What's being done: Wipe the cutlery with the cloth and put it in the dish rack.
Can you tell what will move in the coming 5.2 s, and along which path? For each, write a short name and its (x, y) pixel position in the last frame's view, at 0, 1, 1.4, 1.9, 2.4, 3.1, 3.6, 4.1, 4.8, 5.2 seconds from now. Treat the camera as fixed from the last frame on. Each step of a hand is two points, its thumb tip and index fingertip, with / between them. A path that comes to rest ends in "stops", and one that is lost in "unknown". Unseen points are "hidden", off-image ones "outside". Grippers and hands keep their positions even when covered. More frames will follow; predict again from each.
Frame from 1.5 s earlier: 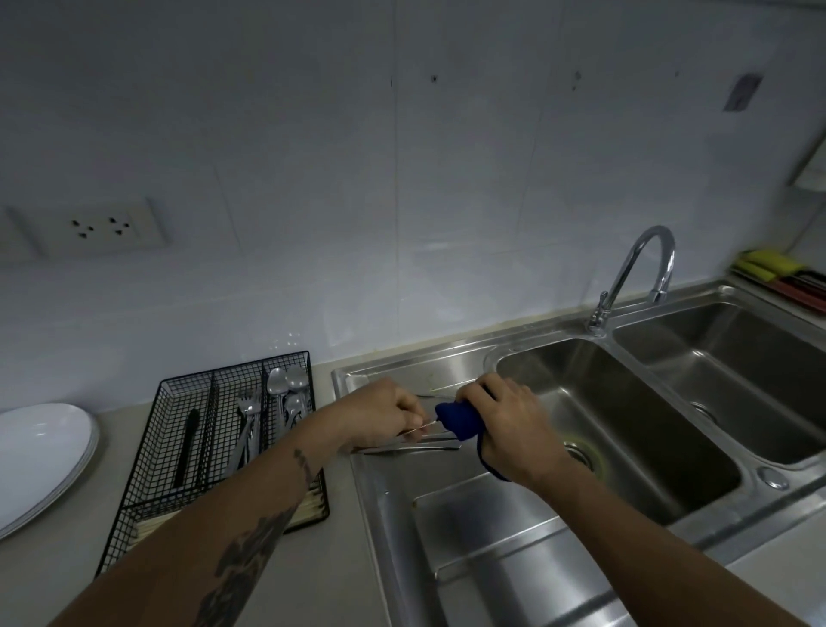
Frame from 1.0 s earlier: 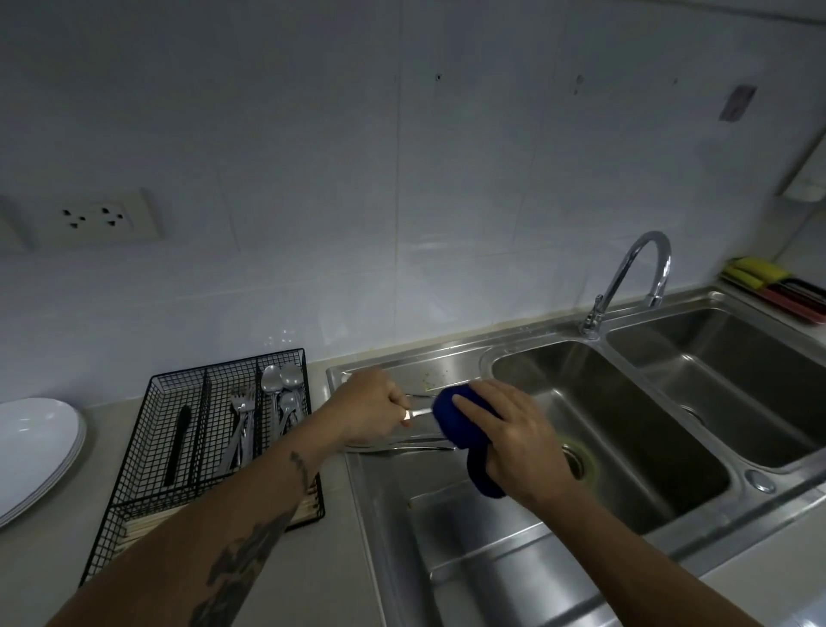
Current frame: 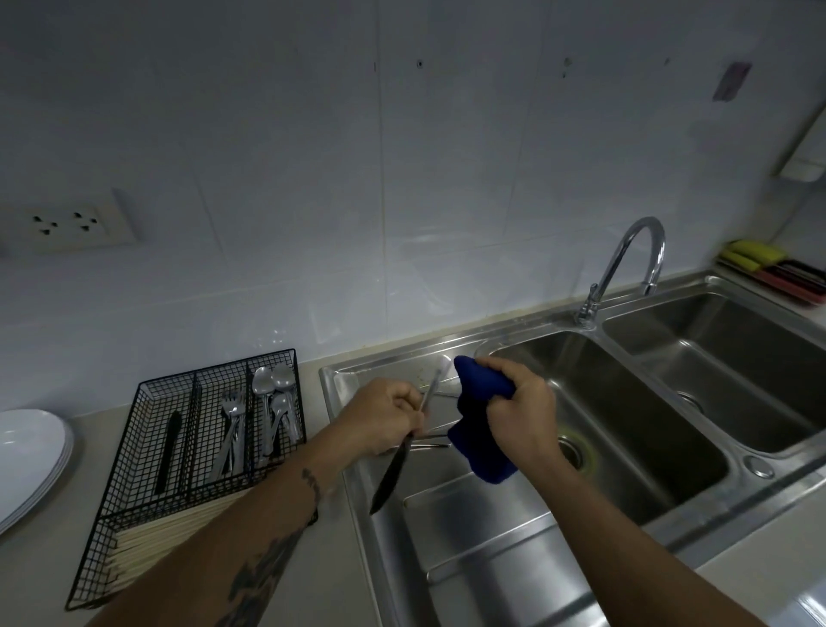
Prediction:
blue cloth: (480, 419) (463, 404) (479, 386) (499, 369) (448, 399) (382, 396) (331, 413) (404, 400) (492, 417) (507, 415)
steel table knife: (409, 437) (425, 388) (419, 382) (413, 399) (399, 405) (331, 430) (160, 420) (173, 430) (176, 446) (176, 446)
steel table knife: (396, 440) (396, 440) (396, 440) (396, 440) (396, 440) (396, 440) (396, 440) (396, 440) (396, 440) (383, 452)
left hand: (421, 422)/(427, 419) (412, 384)/(415, 382) (391, 375)/(414, 386) (373, 396)/(383, 403) (373, 404)/(386, 405) (294, 455)/(309, 447) (143, 466)/(153, 464) (165, 466)/(165, 471) (395, 427)/(403, 430) (422, 431)/(430, 428)
right hand: (498, 404)/(472, 361) (478, 425)/(464, 384) (494, 404)/(482, 367) (512, 392)/(506, 354) (462, 431)/(447, 377) (395, 397)/(373, 364) (341, 379)/(333, 358) (406, 368)/(396, 357) (488, 388)/(483, 380) (501, 391)/(492, 376)

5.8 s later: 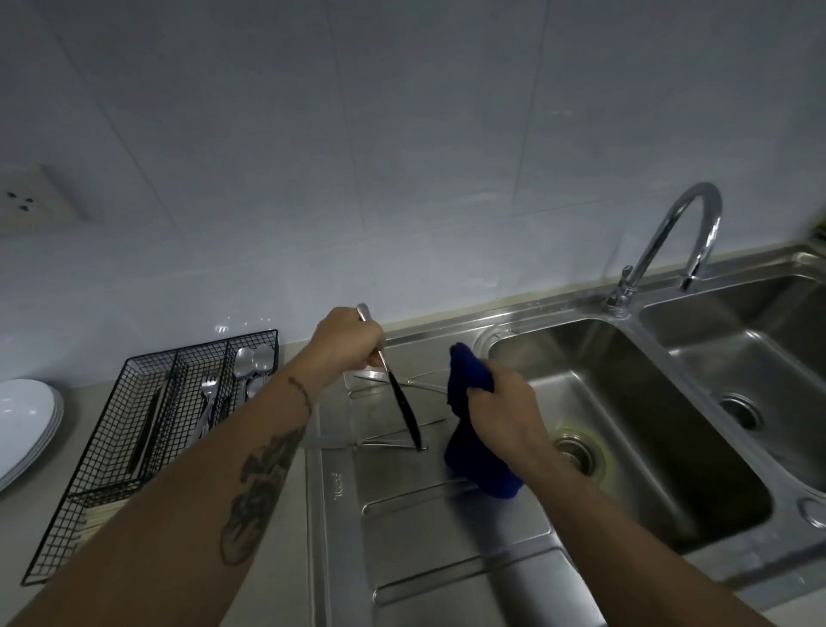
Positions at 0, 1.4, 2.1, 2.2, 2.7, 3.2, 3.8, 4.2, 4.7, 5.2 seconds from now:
blue cloth: (472, 427) (365, 417) (400, 434) (377, 437) (428, 455) (366, 414) (395, 413) (413, 409) (386, 414) (369, 423)
steel table knife: (391, 378) (369, 385) (370, 432) (361, 443) (365, 417) (351, 381) (354, 391) (366, 396) (376, 421) (356, 421)
left hand: (373, 346)/(377, 341) (307, 391)/(322, 406) (318, 444)/(333, 456) (335, 445)/(351, 456) (333, 424)/(340, 418) (328, 389)/(327, 381) (314, 398)/(310, 391) (316, 408)/(320, 402) (318, 420)/(336, 428) (306, 418)/(332, 422)
right hand: (481, 396)/(461, 387) (389, 446)/(367, 395) (416, 453)/(389, 412) (397, 445)/(368, 410) (444, 436)/(433, 395) (381, 445)/(371, 393) (408, 453)/(406, 389) (433, 445)/(415, 393) (402, 433)/(402, 386) (368, 441)/(382, 406)

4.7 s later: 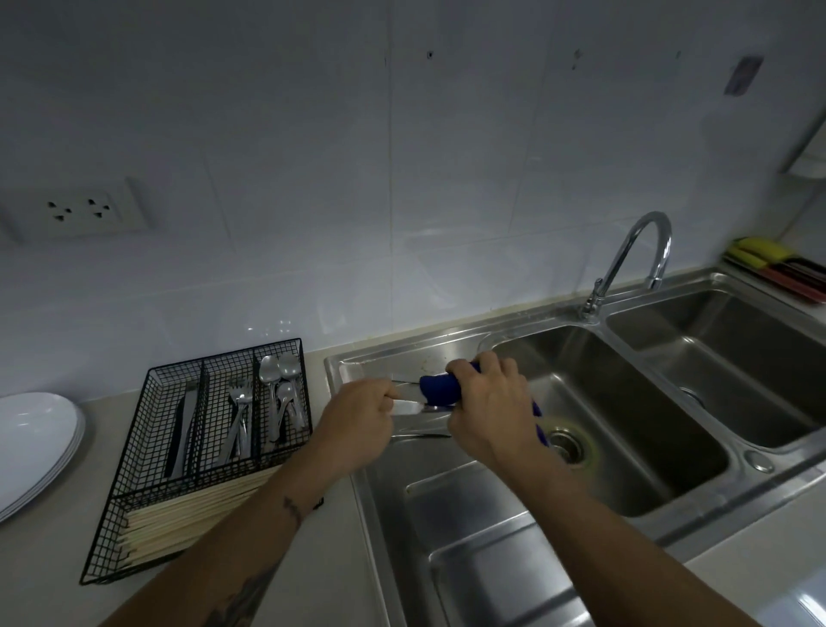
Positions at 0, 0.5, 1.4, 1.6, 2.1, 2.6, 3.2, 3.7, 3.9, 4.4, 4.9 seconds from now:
blue cloth: (441, 389) (428, 397) (404, 387) (351, 378) (340, 390) (383, 383) (445, 402) (472, 426) (446, 414) (442, 403) (447, 393)
steel table knife: (416, 407) (399, 408) (346, 392) (287, 385) (143, 388) (182, 411) (185, 432) stops
steel table knife: (408, 436) (408, 436) (408, 436) (408, 436) (408, 436) (408, 436) (408, 436) (423, 394) (424, 388) (412, 399) (384, 404)
left hand: (384, 397)/(399, 404) (373, 396)/(394, 400) (295, 373)/(310, 375) (266, 390)/(277, 388) (134, 358)/(151, 360) (184, 413)/(188, 424) (363, 418)/(370, 411) (363, 439)/(374, 435) (371, 433)/(377, 431) (382, 426)/(390, 419) (390, 403)/(402, 405)
right hand: (458, 404)/(453, 365) (433, 410)/(435, 385) (418, 429)/(401, 368) (369, 415)/(345, 360) (362, 416)/(333, 374) (397, 399)/(377, 363) (451, 405)/(437, 369) (485, 435)/(467, 395) (462, 434)/(443, 392) (461, 443)/(439, 392) (467, 418)/(448, 376)

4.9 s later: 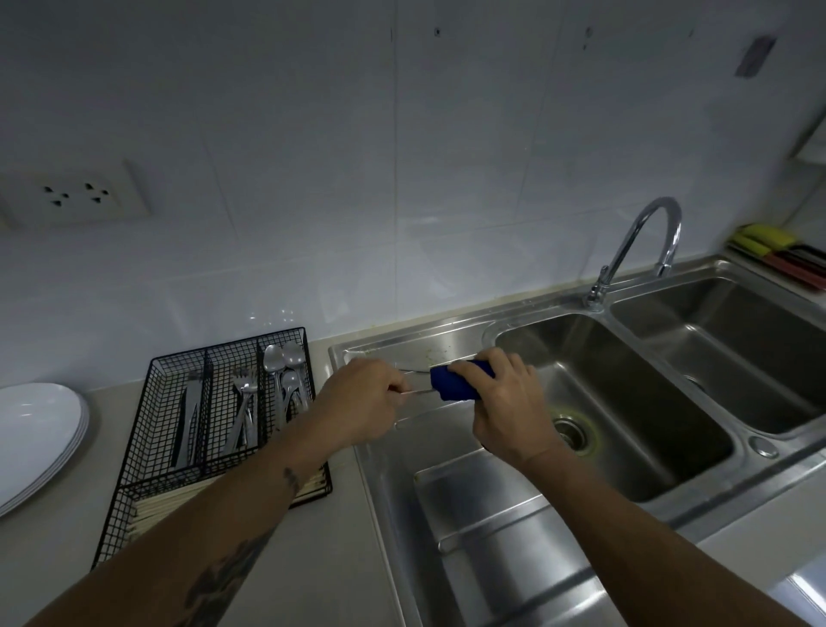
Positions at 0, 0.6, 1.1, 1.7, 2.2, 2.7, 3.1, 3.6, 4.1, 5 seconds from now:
blue cloth: (456, 381) (437, 395) (450, 398) (448, 402) (480, 415) (452, 368) (455, 365) (482, 373) (456, 362) (429, 374)
steel table knife: (413, 392) (403, 423) (407, 420) (406, 460) (415, 387) (403, 365) (410, 366) (422, 372) (420, 380) (384, 382)
left hand: (399, 392)/(410, 394) (394, 413)/(404, 419) (394, 411)/(404, 417) (431, 416)/(440, 418) (410, 378)/(414, 375) (409, 362)/(408, 357) (409, 363)/(404, 356) (396, 373)/(414, 375) (390, 368)/(407, 390) (352, 386)/(373, 397)
right hand: (476, 406)/(456, 365) (457, 432)/(440, 374) (468, 417)/(450, 367) (470, 400)/(442, 361) (482, 372)/(475, 357) (453, 416)/(452, 355) (462, 406)/(458, 352) (498, 387)/(478, 355) (476, 393)/(467, 345) (448, 412)/(434, 355)

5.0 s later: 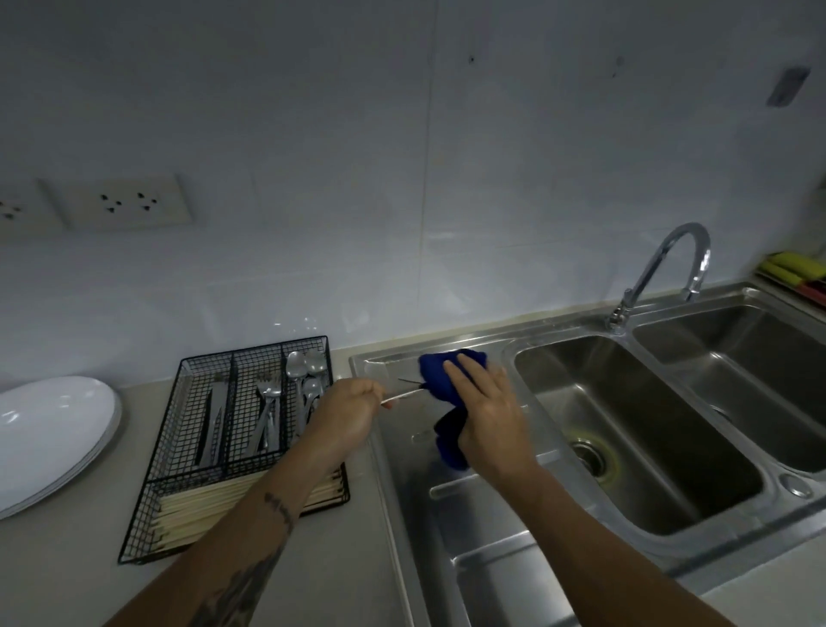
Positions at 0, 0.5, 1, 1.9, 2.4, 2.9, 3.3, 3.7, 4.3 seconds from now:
blue cloth: (448, 388) (374, 417) (380, 424) (523, 437) (510, 416) (510, 404) (513, 387) (495, 411) (477, 414)
steel table knife: (403, 394) (224, 377) (199, 414) hidden hidden hidden hidden hidden hidden
steel table knife: (413, 381) (413, 381) (413, 381) (413, 381) (482, 332) (484, 329) (515, 333) (502, 394) (447, 438)
left hand: (372, 396)/(393, 408) (199, 428)/(220, 420) (192, 434)/(190, 445) (409, 373)/(415, 366) (417, 380)/(422, 381) (416, 387)/(422, 385) (437, 383)/(445, 391) (422, 397)/(433, 404) (418, 411)/(426, 417)
right hand: (466, 428)/(454, 369) (400, 391)/(365, 361) (401, 403)/(366, 376) (545, 422)/(510, 390) (526, 402)/(497, 374) (527, 394)/(504, 366) (527, 408)/(518, 362) (514, 403)/(502, 373) (495, 440)/(485, 388)

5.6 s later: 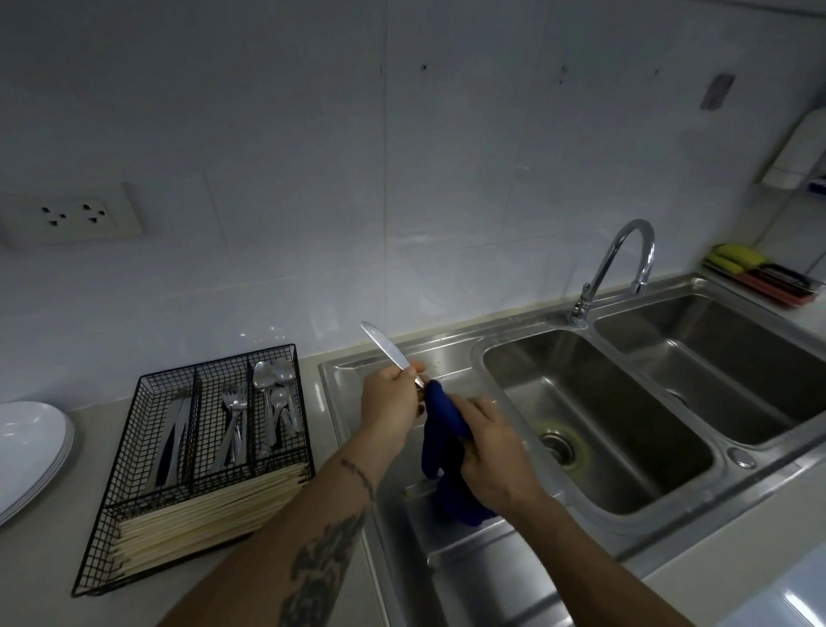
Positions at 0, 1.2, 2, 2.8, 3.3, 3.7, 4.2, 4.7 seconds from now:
blue cloth: (445, 450) (486, 417) (469, 423) (417, 434) (437, 435) (410, 417) (338, 450) (315, 461)
steel table knife: (408, 368) (444, 403) (427, 397) (385, 412) (387, 428) (276, 414) (142, 417) (138, 424)
left hand: (411, 371)/(428, 370) (421, 394)/(424, 407) (398, 394)/(409, 424) (380, 409)/(383, 418) (358, 428)/(366, 440) (255, 460)/(270, 451) (148, 455)/(153, 464) (153, 462)/(148, 469)
right hand: (462, 440)/(446, 396) (498, 415)/(489, 387) (484, 435)/(478, 384) (437, 424)/(419, 392) (450, 416)/(421, 397) (420, 398)/(392, 377) (356, 418)/(309, 414) (334, 434)/(295, 420)

